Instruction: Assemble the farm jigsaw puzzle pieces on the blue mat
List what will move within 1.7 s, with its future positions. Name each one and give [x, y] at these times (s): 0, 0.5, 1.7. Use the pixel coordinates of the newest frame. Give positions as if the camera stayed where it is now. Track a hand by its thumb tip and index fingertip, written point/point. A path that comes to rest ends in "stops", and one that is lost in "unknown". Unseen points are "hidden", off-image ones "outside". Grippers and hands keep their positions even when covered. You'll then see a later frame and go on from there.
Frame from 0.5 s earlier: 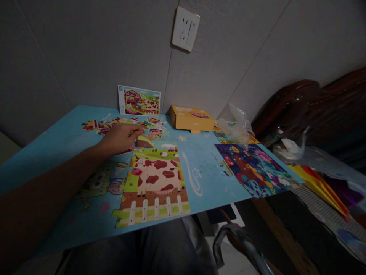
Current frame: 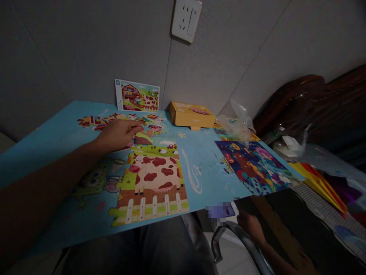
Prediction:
green and brown puzzle piece: [142, 139] [138, 133] [155, 128]
left hand: [139, 128]/[142, 130] [135, 122]/[139, 125] [107, 117]/[101, 122]

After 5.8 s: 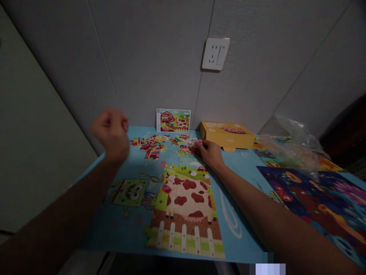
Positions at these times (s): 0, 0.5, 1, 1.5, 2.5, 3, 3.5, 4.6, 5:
pink and brown puzzle piece: [197, 146] [177, 154] [173, 156] [189, 146] [194, 150] [193, 149] [192, 149] [192, 149] hidden
red and purple puzzle piece: [152, 154] hidden hidden hidden [155, 156] [163, 153] [175, 161] [175, 158] [190, 147]
left hand: [130, 115]/[134, 119] [174, 165]/[178, 142] [170, 156]/[173, 152] [164, 148]/[166, 142] [154, 163]/[153, 154] [166, 151]/[160, 148] [172, 165]/[170, 159] [170, 166]/[174, 154] [148, 140]/[149, 137]
right hand: [196, 142]/[198, 150] [182, 155]/[181, 149] [179, 162]/[180, 167] [197, 142]/[198, 150] [198, 147]/[198, 150] [187, 151]/[188, 153] [183, 164]/[186, 169] [179, 165]/[188, 168] [193, 148]/[195, 155]

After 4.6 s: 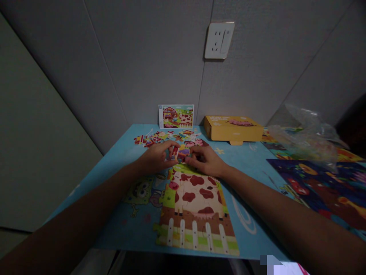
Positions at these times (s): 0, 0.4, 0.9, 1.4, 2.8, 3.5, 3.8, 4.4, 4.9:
red and purple puzzle piece: [181, 153] [195, 141] [200, 139] [200, 140] [200, 139] [187, 149] [196, 140] [199, 140] [200, 140]
red barn door puzzle piece: hidden [159, 143] [155, 141] [158, 141] [157, 134] [184, 160] [191, 148] [193, 147] [194, 146]
left hand: [176, 162]/[179, 149] [151, 137]/[153, 134] [161, 144]/[152, 138] [163, 145]/[155, 143] [157, 138]/[153, 138] [177, 161]/[178, 157] [145, 138]/[144, 129] [161, 144]/[155, 142] [146, 137]/[146, 139]
right hand: [185, 160]/[195, 163] [198, 143]/[201, 149] [203, 144]/[204, 148] [203, 143]/[204, 148] [203, 142]/[204, 147] [185, 153]/[183, 148] [196, 142]/[195, 141] [198, 140]/[198, 140] [199, 140]/[199, 140]

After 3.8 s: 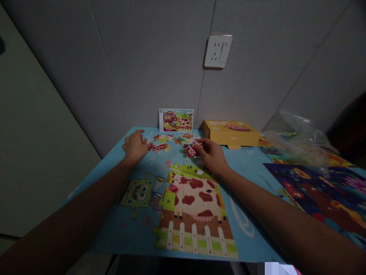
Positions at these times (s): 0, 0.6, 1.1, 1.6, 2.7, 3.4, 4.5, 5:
red and purple puzzle piece: [196, 144] [199, 144] [200, 143] [200, 142] [186, 152] [197, 143] stops
red barn door puzzle piece: [191, 151] [193, 150] [194, 149] [195, 148] [181, 161] [193, 149] stops
left hand: [146, 140]/[145, 132] [161, 147]/[155, 145] [147, 140]/[146, 141] [163, 149]/[160, 144] [176, 162]/[181, 152] [154, 144]/[148, 140] [147, 141]/[139, 139] [137, 139]/[135, 134]
right hand: [196, 145]/[195, 144] [198, 144]/[198, 144] [199, 144]/[199, 143] [201, 142]/[201, 143] [187, 157]/[185, 154] [200, 147]/[201, 144] [200, 148]/[199, 149] [199, 148]/[199, 151]

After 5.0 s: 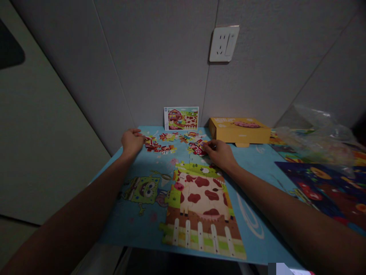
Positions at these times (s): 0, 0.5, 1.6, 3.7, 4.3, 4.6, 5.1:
green and brown puzzle piece: hidden hidden hidden hidden [207, 145] [207, 145] [197, 144]
red and purple puzzle piece: [201, 143] [201, 144] [201, 143] hidden [175, 135] [156, 133] hidden
red barn door puzzle piece: [196, 149] [197, 150] [195, 150] hidden [182, 133] [161, 134] hidden

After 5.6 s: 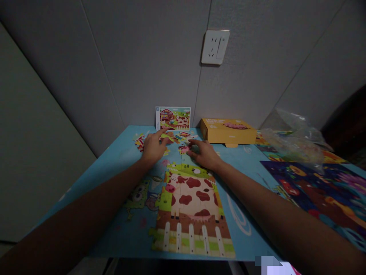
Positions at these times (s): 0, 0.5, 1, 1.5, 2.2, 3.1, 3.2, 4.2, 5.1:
light blue and green puzzle piece: hidden [184, 151] [184, 151] [184, 151] [179, 152] [179, 156] stops
right hand: [189, 153]/[188, 141] [198, 138]/[199, 136] [194, 149]/[191, 146] [197, 150]/[196, 142] [184, 153]/[183, 151] [185, 160]/[182, 154] [185, 160]/[182, 154] [184, 160]/[182, 156] [186, 160]/[182, 161]

